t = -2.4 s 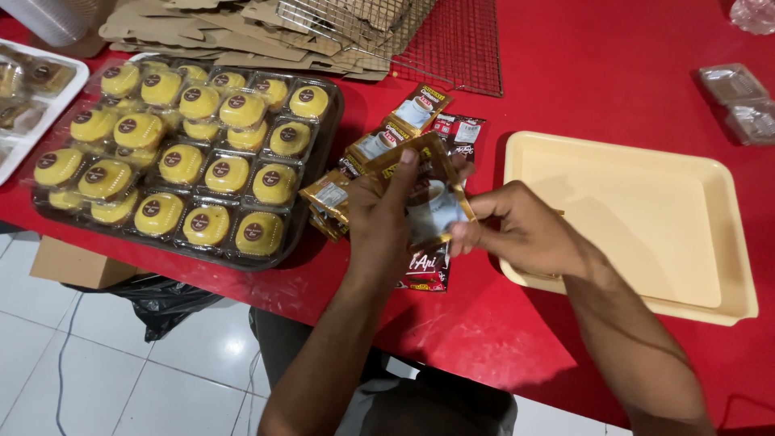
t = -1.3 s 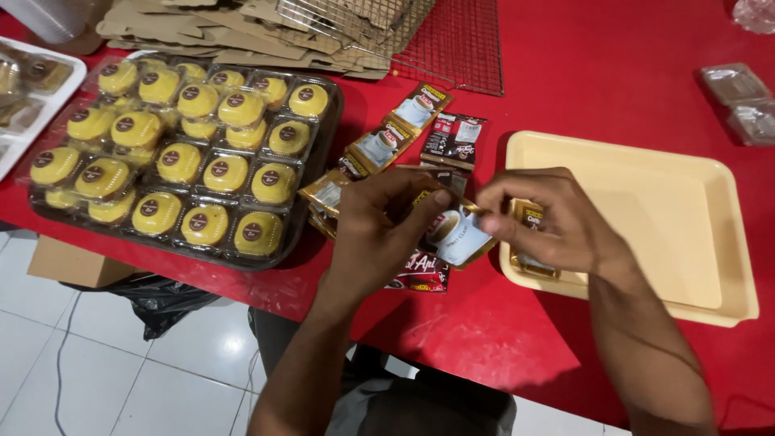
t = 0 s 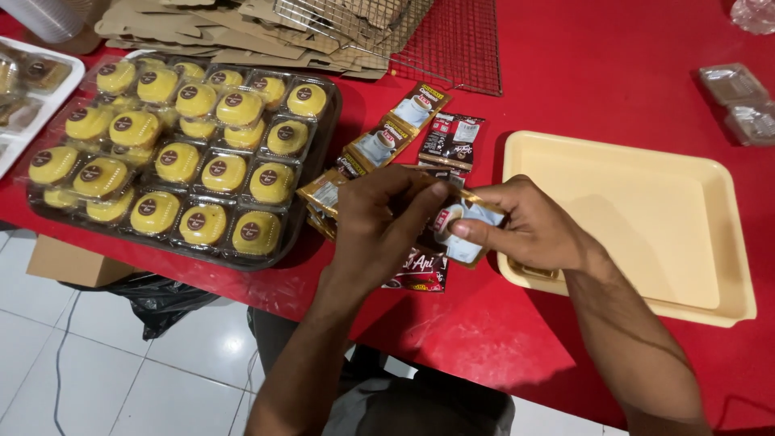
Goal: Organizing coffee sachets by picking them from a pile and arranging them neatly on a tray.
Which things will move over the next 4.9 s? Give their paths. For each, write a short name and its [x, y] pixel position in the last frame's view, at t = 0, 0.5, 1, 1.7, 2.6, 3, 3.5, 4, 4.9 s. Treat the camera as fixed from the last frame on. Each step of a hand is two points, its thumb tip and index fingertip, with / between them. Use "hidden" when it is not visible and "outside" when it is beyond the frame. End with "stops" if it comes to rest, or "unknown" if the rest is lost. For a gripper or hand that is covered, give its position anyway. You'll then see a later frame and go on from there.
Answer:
gold Indocafe Coffeemix sachet: [458, 223] [438, 202] [442, 203] [484, 255] [490, 237] [493, 250] [491, 240] [486, 230] [502, 238]
left hand: [454, 189]/[453, 204] [423, 161]/[446, 196] [481, 220]/[465, 205] [499, 281]/[477, 272] [448, 236]/[447, 236] [445, 245]/[456, 240] [434, 220]/[443, 241] [419, 207]/[436, 217] [478, 246]/[480, 237]
right hand: [455, 230]/[465, 244] [461, 204]/[477, 244] [474, 184]/[486, 229] [503, 196]/[517, 228] [516, 195]/[536, 222] [521, 196]/[546, 227] [531, 185]/[543, 223] [529, 175]/[516, 212] [543, 192]/[562, 225]

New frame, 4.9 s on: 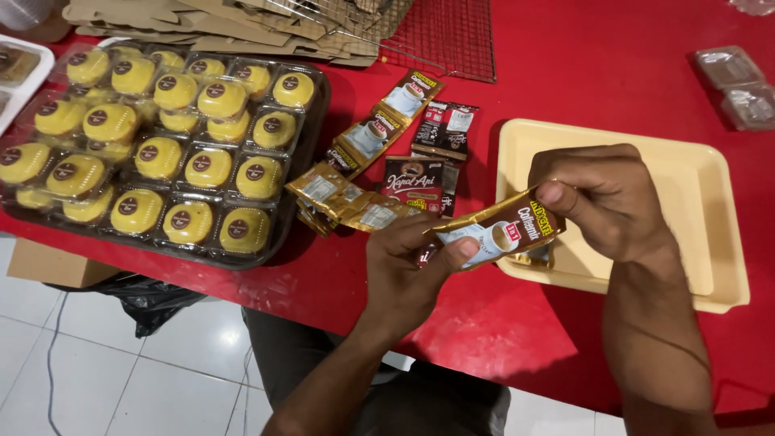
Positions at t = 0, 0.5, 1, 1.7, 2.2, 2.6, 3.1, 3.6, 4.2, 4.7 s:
gold Indocafe Coffeemix sachet: [499, 233] [475, 183] [490, 163] [491, 186] [485, 198] [482, 196] [485, 204] [486, 199] [468, 199] [469, 193]
left hand: [474, 242]/[476, 231] [477, 216]/[457, 202] [461, 156]/[482, 178] [436, 145]/[512, 144] [464, 150]/[506, 150] [470, 150]/[512, 133] [482, 168]/[518, 134] [454, 165]/[515, 145] [439, 161]/[489, 134] [443, 162]/[502, 132]
right hand: [542, 185]/[561, 218] [552, 183]/[501, 158] [532, 148]/[503, 190] [517, 161]/[527, 159] [463, 230]/[477, 160] [465, 243]/[471, 167] [470, 259]/[483, 180] [455, 260]/[474, 183] [443, 269]/[467, 184] [503, 231]/[520, 184]

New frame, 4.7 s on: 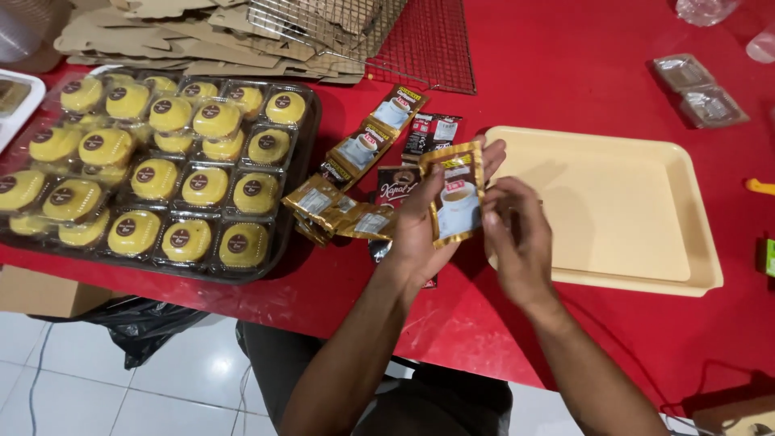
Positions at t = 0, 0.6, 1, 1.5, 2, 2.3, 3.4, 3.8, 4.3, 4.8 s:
gold Indocafe Coffeemix sachet: [455, 194] [499, 196] [568, 210] [564, 231] [562, 233] [560, 234] [570, 230] stops
left hand: [429, 166]/[482, 136] [475, 188]/[480, 221] [518, 202]/[522, 190] [521, 240]/[533, 225] [525, 245]/[525, 224] [531, 247]/[536, 221] [594, 297]/[575, 248] [589, 303]/[569, 250] [556, 237]/[568, 208] [553, 258]/[560, 207]
right hand: [489, 227]/[502, 183] [519, 202]/[503, 215] [588, 212]/[580, 209] [588, 238]/[590, 212] [556, 244]/[551, 211] [551, 245]/[544, 208] [587, 208]/[575, 184] [573, 178]/[543, 182] [573, 231]/[566, 201] [581, 252]/[566, 205]

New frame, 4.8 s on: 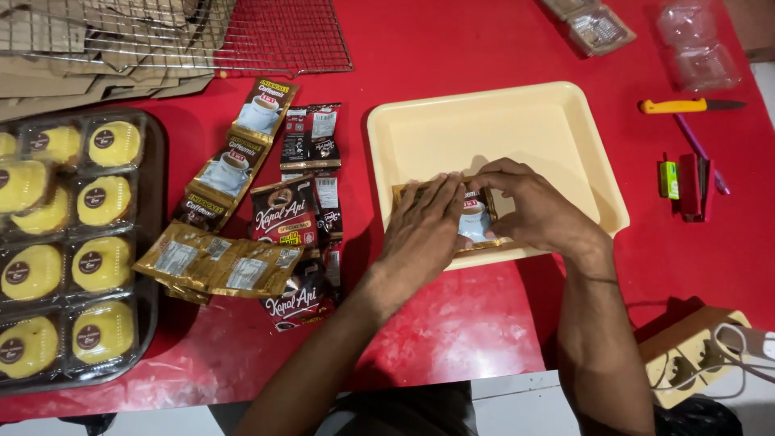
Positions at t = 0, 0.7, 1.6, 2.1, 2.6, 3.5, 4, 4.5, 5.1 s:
gold Indocafe Coffeemix sachet: [477, 214] [475, 218] [477, 219] [474, 217] [473, 217] [470, 220] [470, 220] [471, 221] [416, 258]
left hand: [466, 247]/[461, 190] [458, 248]/[460, 192] [459, 254]/[450, 194] [436, 252]/[438, 211] [434, 254]/[436, 213] [440, 307]/[440, 273] [460, 293]/[436, 243] [455, 292]/[433, 245] [238, 351]/[228, 337]
right hand: [492, 234]/[467, 186] [487, 241]/[462, 191] [481, 242]/[460, 199] [474, 236]/[458, 195] [474, 234]/[462, 194] [479, 219]/[468, 184] [480, 229]/[458, 193] [478, 230]/[459, 193] [386, 255]/[384, 237]

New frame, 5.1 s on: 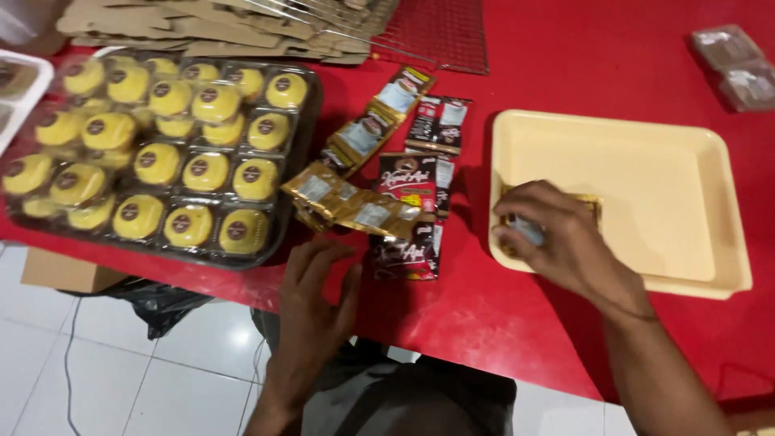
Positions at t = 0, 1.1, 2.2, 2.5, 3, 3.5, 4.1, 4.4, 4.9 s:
folded strip of gold coffee sachets: [349, 205] [338, 199] [393, 210] [396, 249] [401, 264] [394, 257] [387, 255] stops
left hand: [358, 267]/[356, 252] [345, 275]/[341, 267] [349, 227]/[335, 250] [381, 235]/[378, 246] [390, 256]/[377, 263] [378, 244]/[375, 255] [374, 241]/[369, 255] stops
right hand: [500, 225]/[501, 209] [391, 239]/[373, 211] [426, 162]/[421, 139] [423, 226]/[419, 208] [405, 250]/[402, 255] [396, 241]/[385, 246] [386, 238]/[381, 244] [381, 240]/[381, 246] [378, 235]/[387, 245]

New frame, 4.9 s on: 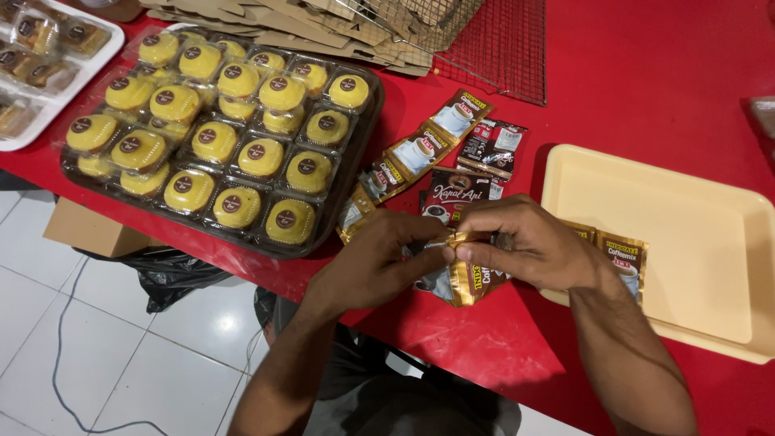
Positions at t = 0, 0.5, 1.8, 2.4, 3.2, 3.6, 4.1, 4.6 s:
folded strip of gold coffee sachets: [460, 270] [458, 267] [458, 262] [453, 260] [462, 291] [460, 288] [460, 285] [459, 282]
left hand: [453, 254]/[445, 267] [450, 250]/[448, 262] [449, 242]/[456, 254] [443, 237]/[445, 249] [463, 301]/[447, 283] [462, 307]/[439, 293] [461, 301]/[442, 294] [465, 301]/[450, 292]
right hand: [456, 253]/[461, 264] [455, 248]/[452, 259] [454, 243]/[453, 251] [450, 237]/[446, 242] [464, 311]/[475, 296] [452, 305]/[474, 306] [449, 293]/[459, 304] [448, 291]/[448, 299]

